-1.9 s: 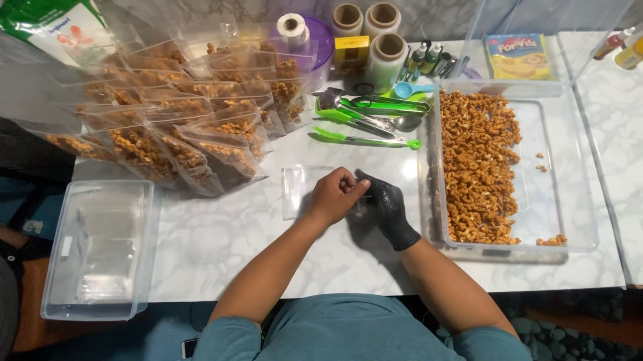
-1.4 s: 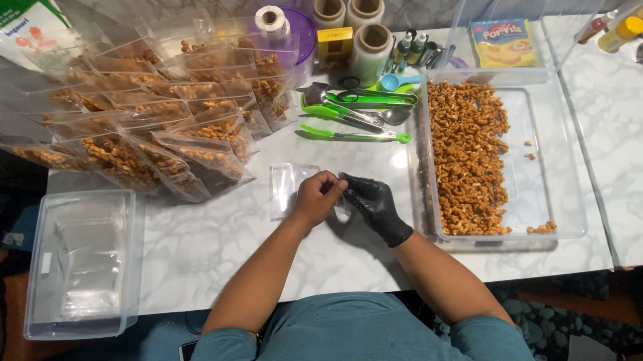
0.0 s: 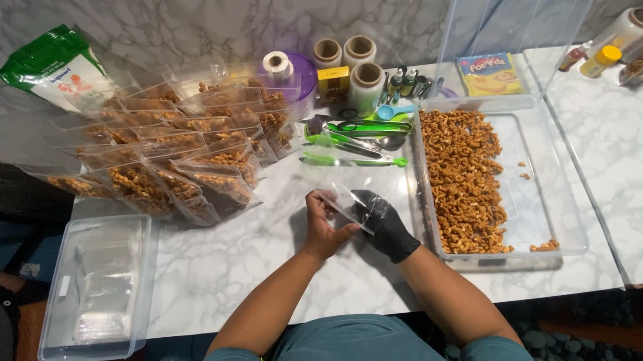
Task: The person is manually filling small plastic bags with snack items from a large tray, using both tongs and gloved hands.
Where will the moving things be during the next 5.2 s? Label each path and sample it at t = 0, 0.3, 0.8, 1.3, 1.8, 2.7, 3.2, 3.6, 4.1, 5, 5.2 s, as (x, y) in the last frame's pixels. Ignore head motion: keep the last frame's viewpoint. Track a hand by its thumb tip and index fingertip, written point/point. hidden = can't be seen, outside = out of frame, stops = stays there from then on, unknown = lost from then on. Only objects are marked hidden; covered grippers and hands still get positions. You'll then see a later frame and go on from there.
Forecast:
small clear plastic bag: (337, 191) (316, 206) (304, 201) (324, 201) (326, 207) (336, 203) (322, 200) (324, 203) (326, 207) (319, 203) (318, 201)
green-tipped metal tongs: (354, 160) (354, 160) (354, 160) (354, 160) (354, 160) (354, 160) (354, 160) (354, 160) (346, 160) (385, 267) (378, 270)
left hand: (359, 226)/(329, 199) (353, 236)/(321, 176) (316, 205)/(316, 179) (341, 216)/(338, 185) (339, 217)/(343, 186) (357, 242)/(370, 209) (343, 218)/(363, 208) (336, 216)/(355, 206) (328, 221)/(357, 210) (316, 208)/(349, 201) (316, 210)/(347, 199)
right hand: (354, 222)/(347, 203) (338, 228)/(344, 217) (343, 220)/(343, 222) (326, 259)/(322, 231) (345, 229)/(322, 228) (336, 249)/(326, 224) (329, 255)/(333, 221) (372, 261)/(362, 253) (368, 188)/(368, 162) (399, 299)/(411, 299) (394, 304)/(404, 300)

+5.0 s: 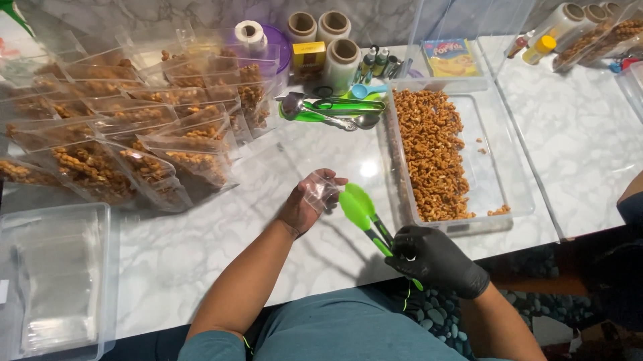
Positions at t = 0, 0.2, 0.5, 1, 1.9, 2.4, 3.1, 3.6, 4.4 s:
green-tipped metal tongs: (376, 231) (367, 235) (343, 208) (324, 195) (321, 184) (319, 186) stops
left hand: (302, 180)/(332, 174) (302, 182)/(331, 172) (323, 200)/(337, 178) (319, 186)/(333, 176) (323, 191)/(339, 179) (320, 188)/(340, 178) (313, 184)/(330, 173) stops
right hand: (389, 260)/(400, 259) (382, 266)/(391, 262) (361, 236)/(367, 231) (343, 238)/(354, 211) (355, 232)/(348, 232) (348, 233)/(356, 241) (347, 233)/(352, 225) (353, 227)/(338, 237) (340, 237)/(346, 224)

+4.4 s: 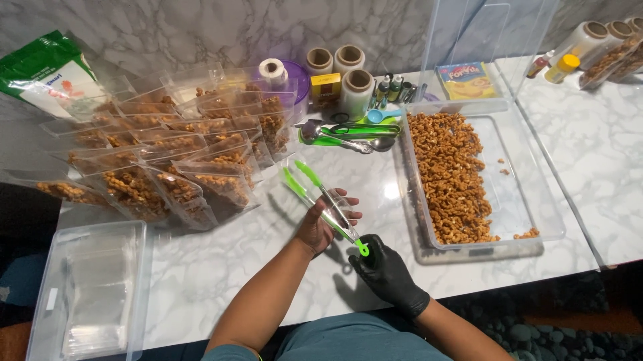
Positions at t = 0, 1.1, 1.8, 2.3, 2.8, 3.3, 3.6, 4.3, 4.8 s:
small clear plastic bag: (313, 192) (316, 193) (310, 193) (326, 207) (327, 200) (321, 196) (319, 199) (320, 206) (314, 213)
green-tipped metal tongs: (325, 206) (331, 210) (379, 228) (343, 190) (345, 167) stops
left hand: (322, 203)/(344, 194) (330, 210)/(346, 194) (329, 209)/(338, 189) (356, 248)/(355, 204) (323, 219)/(358, 206) (324, 213)/(348, 200) (316, 197)/(344, 193) (298, 210)/(352, 201) (295, 221)/(345, 201)
right hand: (351, 257)/(357, 244) (360, 249)/(365, 232) (407, 266)/(418, 259) (376, 215)/(382, 202) (407, 168)/(412, 156) (436, 185)/(453, 179) (429, 210)/(441, 184) (428, 214)/(438, 199) (433, 216)/(442, 191)

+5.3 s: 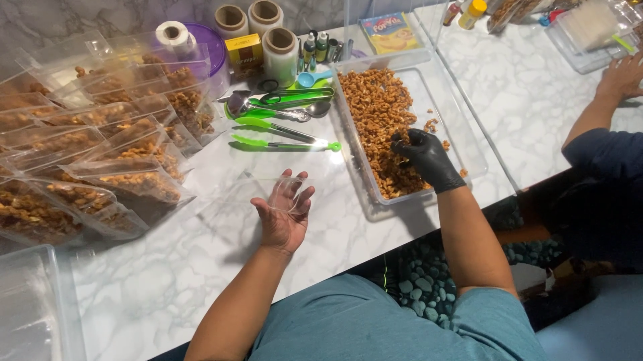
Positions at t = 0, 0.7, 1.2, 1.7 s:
twisted orange-brown snack piece: (399, 138) (335, 187) (243, 190) (243, 187)
left hand: (248, 203)/(289, 172) (253, 201)/(280, 172) (260, 201)/(282, 174) (267, 205)/(283, 173)
right hand: (391, 144)/(399, 144) (338, 193)/(329, 174) (334, 187)/(331, 174) (406, 158)/(411, 152)

